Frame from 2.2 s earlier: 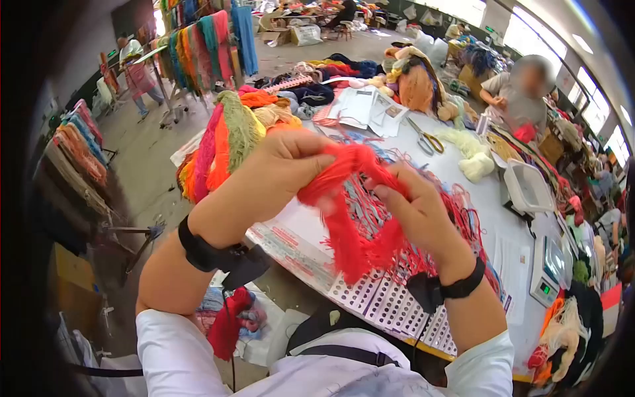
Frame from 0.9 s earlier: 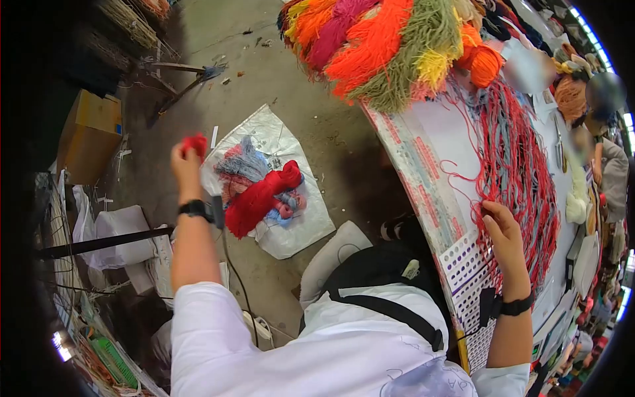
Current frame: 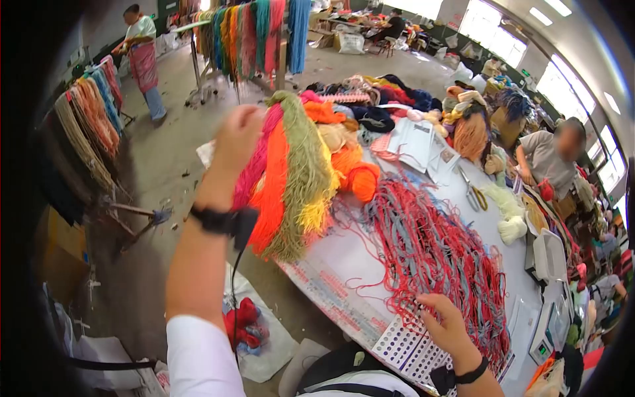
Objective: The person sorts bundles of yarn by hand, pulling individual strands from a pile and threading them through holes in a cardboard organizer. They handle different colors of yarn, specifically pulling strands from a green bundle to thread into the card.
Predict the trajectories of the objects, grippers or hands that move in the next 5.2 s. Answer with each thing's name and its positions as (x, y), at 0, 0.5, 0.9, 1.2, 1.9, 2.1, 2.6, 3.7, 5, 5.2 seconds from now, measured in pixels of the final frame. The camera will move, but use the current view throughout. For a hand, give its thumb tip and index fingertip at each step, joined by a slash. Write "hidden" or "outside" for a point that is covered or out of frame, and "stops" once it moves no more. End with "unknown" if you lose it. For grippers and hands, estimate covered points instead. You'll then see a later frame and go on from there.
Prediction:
olive green yarn bundle: (301, 169) (292, 150) (399, 335) (417, 347) (416, 337) (418, 338) (415, 339) (360, 336) (361, 325) (368, 330)
left hand: (261, 115)/(257, 116) (276, 79)/(285, 70) (420, 371)/(433, 365) (445, 357)/(451, 340) (458, 341)/(465, 317) (463, 349)/(471, 330) (458, 341)/(463, 336) (345, 360)/(364, 349) (425, 342)/(432, 335) (431, 336)/(437, 331)
right hand: (424, 316)/(422, 299) (478, 354)/(477, 347) (459, 338)/(457, 306) (462, 364)/(478, 326) (467, 355)/(482, 337) (467, 353)/(479, 338) (474, 363)/(483, 357) (431, 351)/(422, 349) (425, 362)/(421, 360) (432, 359)/(429, 358)

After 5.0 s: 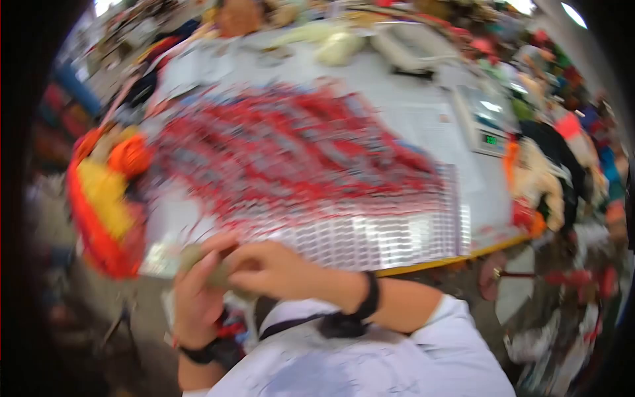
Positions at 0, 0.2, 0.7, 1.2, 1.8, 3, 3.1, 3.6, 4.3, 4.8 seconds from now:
olive green yarn bundle: (210, 268) (206, 270) (200, 283) (149, 300) (197, 253) (175, 251) (176, 251) (184, 243) (105, 223) (183, 258)
left hand: (198, 265)/(214, 247) (200, 253)/(220, 238) (197, 283)/(213, 268) (91, 283)/(97, 267) (234, 248)/(231, 248) (166, 225)/(169, 222) (171, 229)/(174, 225) (219, 239)/(206, 235) (83, 178)/(84, 174) (177, 232)/(200, 218)
right hand: (235, 280)/(237, 278) (234, 275)/(234, 274) (258, 272)/(253, 274) (521, 149)/(510, 135) (245, 233)/(247, 232) (241, 237)/(242, 236) (239, 238)/(240, 235) (236, 230)/(236, 225) (252, 238)/(235, 218) (229, 255)/(224, 245)

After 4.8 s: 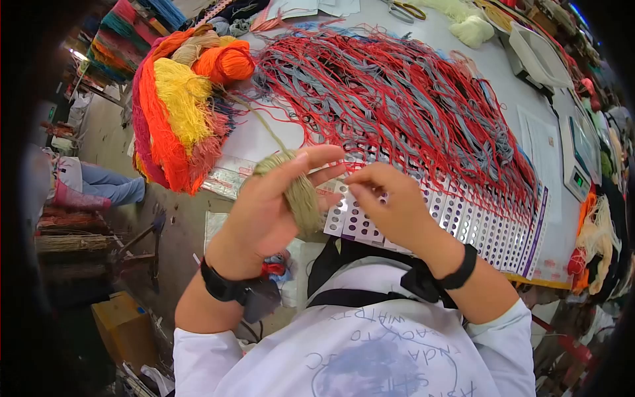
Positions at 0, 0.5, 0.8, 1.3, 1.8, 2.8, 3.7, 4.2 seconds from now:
olive green yarn bundle: (296, 189) (320, 215) (305, 204) (290, 211) (219, 217) (311, 180) (281, 186) (302, 176)
left hand: (303, 154)/(333, 147) (323, 181)/(369, 174) (335, 214)/(355, 185) (289, 239)/(330, 215) (145, 182)/(159, 164) (351, 189)/(351, 185) (271, 143)/(276, 144) (341, 181)/(330, 168)
right hand: (351, 201)/(347, 188) (360, 211)/(356, 213) (359, 215)/(355, 219) (388, 210)/(382, 209) (602, 231)/(602, 228) (370, 186)/(371, 183) (392, 188)/(394, 186) (397, 186)/(400, 185)

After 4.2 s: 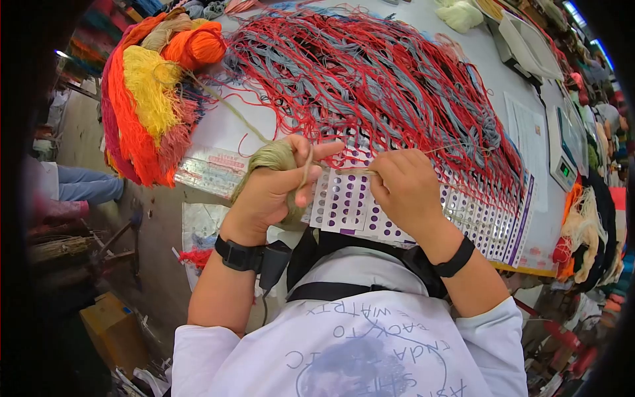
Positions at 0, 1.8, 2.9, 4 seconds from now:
olive green yarn bundle: (272, 164) hidden (271, 137) (271, 136)
right hand: (378, 173)/(381, 171) (363, 171)/(355, 157) (338, 193)/(336, 190) (353, 174)/(344, 177)

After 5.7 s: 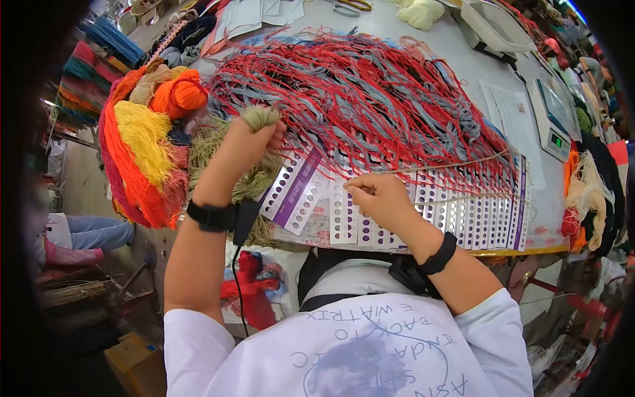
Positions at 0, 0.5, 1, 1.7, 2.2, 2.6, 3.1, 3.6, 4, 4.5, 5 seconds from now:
olive green yarn bundle: (233, 154) (238, 163) (248, 173) (247, 177) (237, 172) (245, 166) (246, 171) (245, 170) (247, 169) (217, 161) (266, 162)
white and purple hole card: (291, 187) (306, 198) (314, 219) (304, 227) stops
left hand: (275, 127)/(283, 124) (280, 191)/(285, 185) (300, 204)/(306, 193) (293, 215)/(305, 195) (275, 184)/(285, 175) (311, 180)/(319, 179) (332, 186)/(332, 189) (252, 144)/(260, 138) (332, 180)/(333, 173) (184, 95)/(181, 98) (304, 141)/(341, 141)
right hand: (351, 190)/(349, 188) (350, 190)/(348, 189) (351, 190)/(349, 191) (324, 260)/(319, 258) (372, 187)/(366, 189) (353, 175)/(352, 178) (346, 190)/(347, 184) (354, 195)/(353, 186) (351, 182)/(354, 176) (356, 190)/(355, 177) (326, 183)/(324, 172)

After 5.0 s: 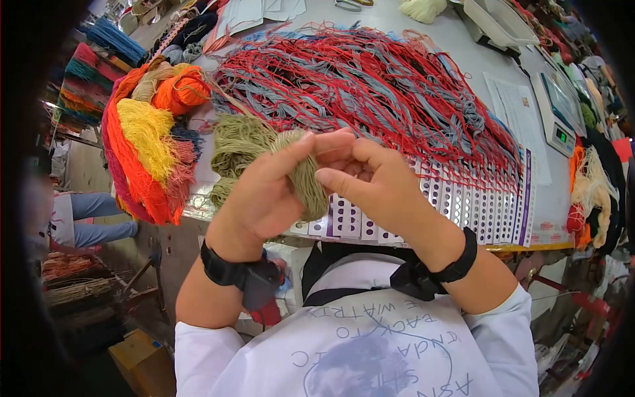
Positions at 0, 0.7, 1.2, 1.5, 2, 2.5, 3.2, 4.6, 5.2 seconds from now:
olive green yarn bundle: (268, 154) (257, 164) (253, 162) (258, 157) (253, 163) (201, 157) (262, 154) (244, 148) (285, 151)
left hand: (305, 133)/(343, 133) (295, 156)/(323, 150) (302, 164)/(319, 137) (313, 181)/(322, 132) (229, 166)/(255, 139) (102, 116)/(104, 122) (345, 179)/(347, 184) (218, 107)/(217, 112) (329, 142)/(364, 143)
right hand: (328, 174)/(326, 164) (334, 184)/(331, 185) (322, 196)/(323, 194) (334, 189)/(334, 189) (433, 164)/(432, 174) (624, 222)/(624, 210) (363, 179)/(365, 179) (376, 180)/(376, 171) (341, 187)/(342, 175)

